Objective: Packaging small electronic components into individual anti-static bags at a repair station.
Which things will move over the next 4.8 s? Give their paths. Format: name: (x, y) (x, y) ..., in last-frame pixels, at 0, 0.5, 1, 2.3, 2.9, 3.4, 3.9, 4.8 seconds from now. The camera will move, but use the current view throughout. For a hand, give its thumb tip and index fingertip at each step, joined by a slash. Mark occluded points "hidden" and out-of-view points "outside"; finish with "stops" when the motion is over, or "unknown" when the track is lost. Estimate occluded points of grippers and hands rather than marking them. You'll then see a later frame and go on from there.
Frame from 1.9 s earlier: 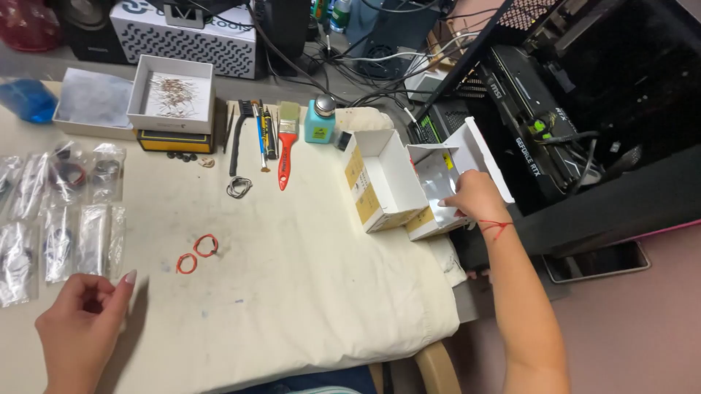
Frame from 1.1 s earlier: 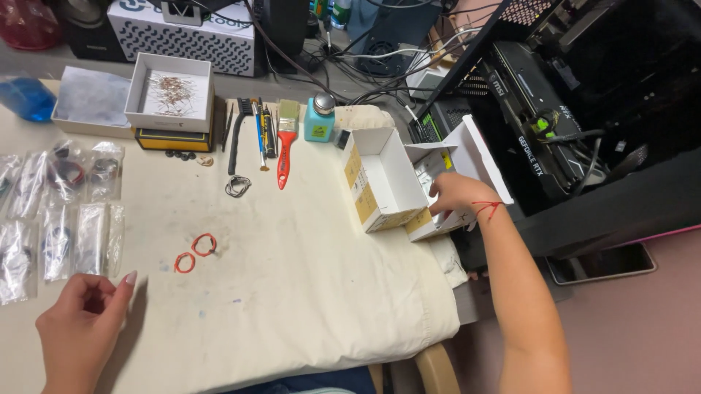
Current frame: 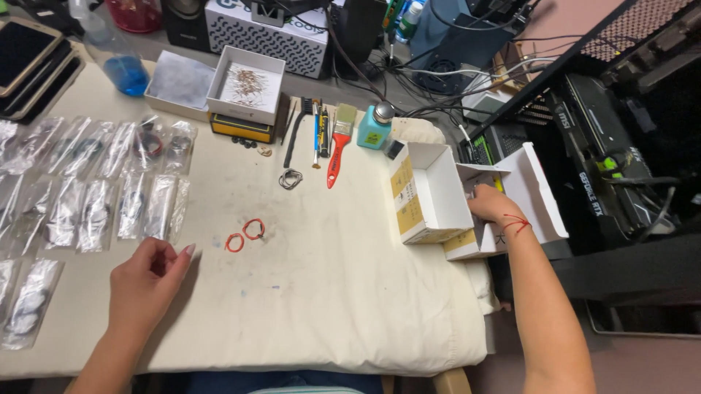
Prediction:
silver anti-static bag with yellow caution label: hidden (483, 195) (484, 198) (500, 186) (299, 242) (240, 221) (271, 210) (278, 226)
left hand: (188, 253)/(171, 269) (190, 252)/(171, 269) (190, 252)/(172, 268) (189, 252)/(170, 266) (244, 250)/(254, 244) (241, 244)/(254, 238) (291, 276)/(278, 238) (280, 259)/(281, 242)
right hand: (460, 202)/(474, 206) (493, 191)/(495, 199) (485, 191)/(485, 221) (520, 179)/(519, 188) (325, 228)/(331, 235) (302, 233)/(298, 241) (297, 232)/(300, 232) (301, 241)/(294, 229)

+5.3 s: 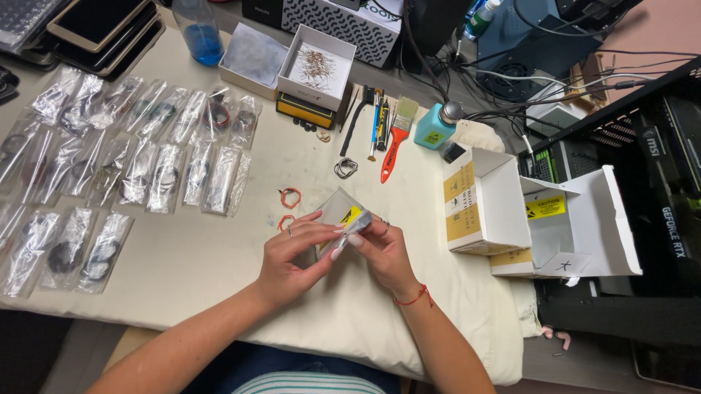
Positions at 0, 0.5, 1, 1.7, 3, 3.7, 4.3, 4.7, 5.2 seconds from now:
silver anti-static bag with yellow caution label: (338, 219) (336, 214) (336, 211) (340, 206) (347, 216) (321, 197) (329, 201) (343, 201) (337, 193)
left hand: (339, 251)/(342, 235) (339, 250)/(341, 232) (329, 243)/(332, 235) (334, 244)/(331, 242) (332, 248)/(327, 249) (340, 229)/(333, 232) (337, 231)/(330, 238) stops
right hand: (350, 236)/(345, 230) (344, 242)/(347, 238) (342, 238)/(344, 236) (332, 239)/(330, 232) (336, 241)/(332, 243) (346, 221)/(344, 231) (349, 223)/(351, 238) (356, 223)/(360, 237) (352, 229)/(350, 225)

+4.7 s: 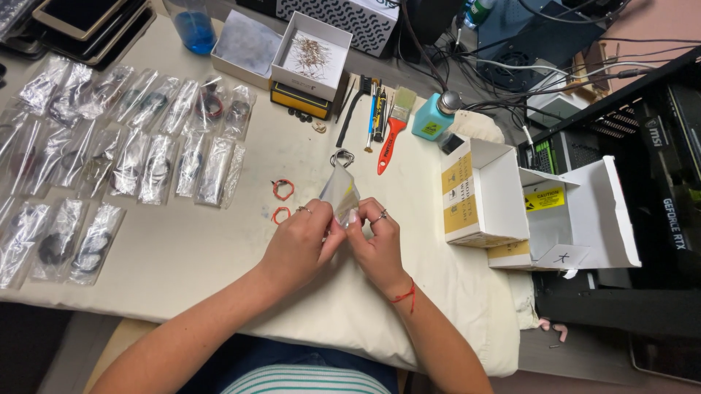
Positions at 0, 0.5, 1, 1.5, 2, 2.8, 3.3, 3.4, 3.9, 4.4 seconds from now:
silver anti-static bag with yellow caution label: (340, 192) (333, 183) (319, 199) (317, 218) (306, 208) (269, 161) (275, 172) (278, 174) (314, 197) (316, 200)
small coil of red wire: (280, 214) (280, 214) (280, 214) hidden hidden (275, 218) (312, 201) (322, 185) (333, 190) hidden
left hand: (333, 221)/(327, 230) (333, 221)/(325, 232) (349, 241)/(341, 240) (323, 257)/(348, 188) (314, 241)/(326, 186) (284, 185)/(268, 131) (290, 190)/(277, 143) (294, 193)/(280, 147) (326, 217)/(315, 170) (332, 220)/(312, 170)
right hand: (353, 213)/(357, 228) (349, 219)/(346, 215) (346, 219)/(337, 214) (336, 234)/(338, 222) (345, 230)/(324, 222) (285, 218)/(289, 209) (313, 204)/(316, 199) (328, 188)/(333, 184) (344, 198)/(352, 197) (340, 201)/(345, 199)

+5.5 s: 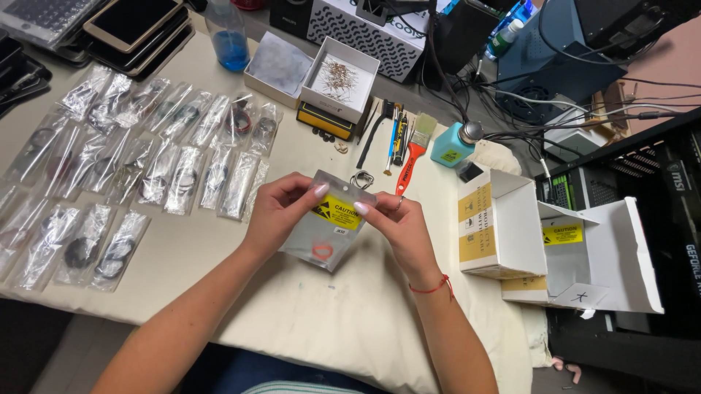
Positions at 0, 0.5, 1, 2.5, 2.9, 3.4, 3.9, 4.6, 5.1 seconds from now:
silver anti-static bag with yellow caution label: (326, 222) (334, 231) (333, 237) (329, 239) (325, 242) (328, 228) (328, 232) (335, 215) (341, 221)
small coil of red wire: (322, 251) (321, 253) (324, 258) (319, 262) (316, 265) (316, 250) (315, 256) (333, 238) (341, 248)
left hand: (330, 192)/(329, 191) (338, 207)/(336, 204) (340, 206)/(338, 207) (340, 210)/(337, 210) (339, 214)/(336, 211) (335, 202)/(332, 202) (336, 212)/(332, 209) (327, 185)/(330, 190) (329, 194)/(328, 198)
right hand: (352, 208)/(354, 209) (344, 217)/(346, 214) (345, 221)/(348, 218) (343, 219)/(345, 219) (342, 218)/(345, 222) (345, 218)/(346, 217) (342, 222)/(347, 225) (356, 200)/(359, 207) (361, 198)/(362, 209)

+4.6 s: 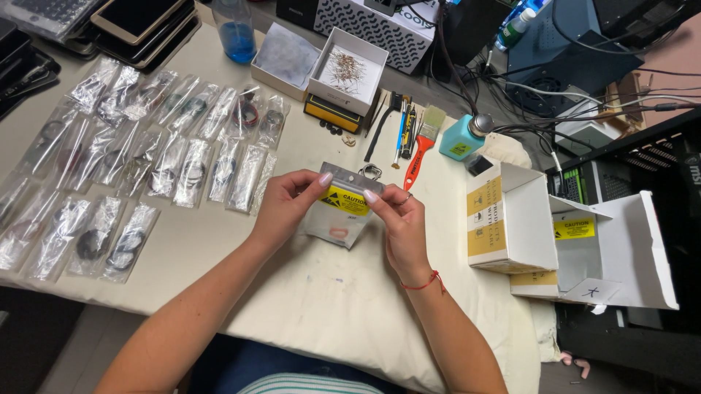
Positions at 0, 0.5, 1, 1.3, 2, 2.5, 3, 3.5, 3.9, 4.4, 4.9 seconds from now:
silver anti-static bag with yellow caution label: (341, 208) (347, 215) (346, 228) (343, 212) (249, 234) (179, 253) (169, 247) stops
small coil of red wire: (338, 231) (347, 241) (343, 251) (340, 239) (246, 268) (176, 286) stops
left hand: (334, 178)/(336, 183) (335, 186)/(334, 191) (342, 201)/(342, 203) (328, 180)/(331, 185) (278, 324)/(281, 306) (251, 350)/(261, 334) (258, 345)/(267, 335) (396, 340)/(384, 331) (487, 335)/(486, 324) (561, 329)/(592, 298) (553, 337)/(593, 327)
right hand: (363, 192)/(366, 200) (368, 191)/(368, 202) (351, 203)/(355, 208) (349, 205)/(354, 206) (267, 223)/(277, 230) (185, 240)/(215, 236) (285, 226)/(298, 233) (598, 253)/(593, 253) (615, 268)/(605, 264) (612, 280)/(612, 274) (603, 276)/(609, 282)

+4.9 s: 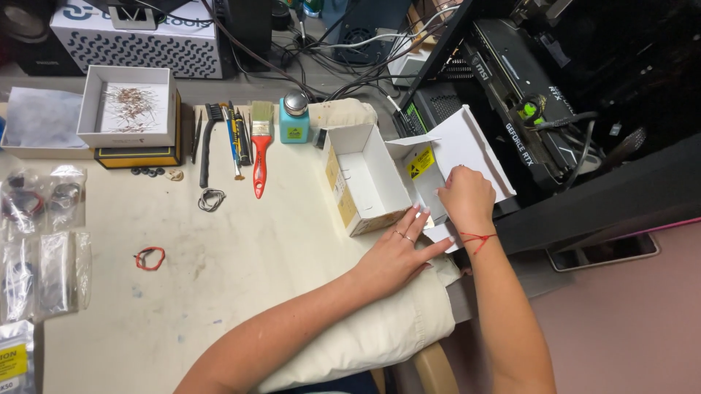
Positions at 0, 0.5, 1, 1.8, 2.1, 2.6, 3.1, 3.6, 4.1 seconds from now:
silver anti-static bag with yellow caution label: (428, 184) (442, 170) (425, 180) (260, 247) (244, 265) (228, 296) (234, 307) (228, 308) (226, 297)
plain silver anti-static bag: hidden hidden hidden hidden (203, 347) (239, 285) (359, 165) (354, 177) (321, 185)
left hand: (427, 264)/(449, 240) (427, 265)/(449, 237) (391, 224)/(376, 187) (213, 229)/(203, 214) (205, 242)/(199, 229) (189, 273)/(186, 268) (196, 282)/(196, 266) (197, 280)/(201, 259) (195, 273)/(194, 252)
right hand: (447, 190)/(452, 193) (466, 177)/(465, 183) (466, 195)/(465, 206) (283, 247)/(299, 254) (271, 290)/(284, 285) (298, 279)/(312, 284) (405, 179)/(413, 184) (402, 184)/(404, 183) (370, 193)/(373, 186)

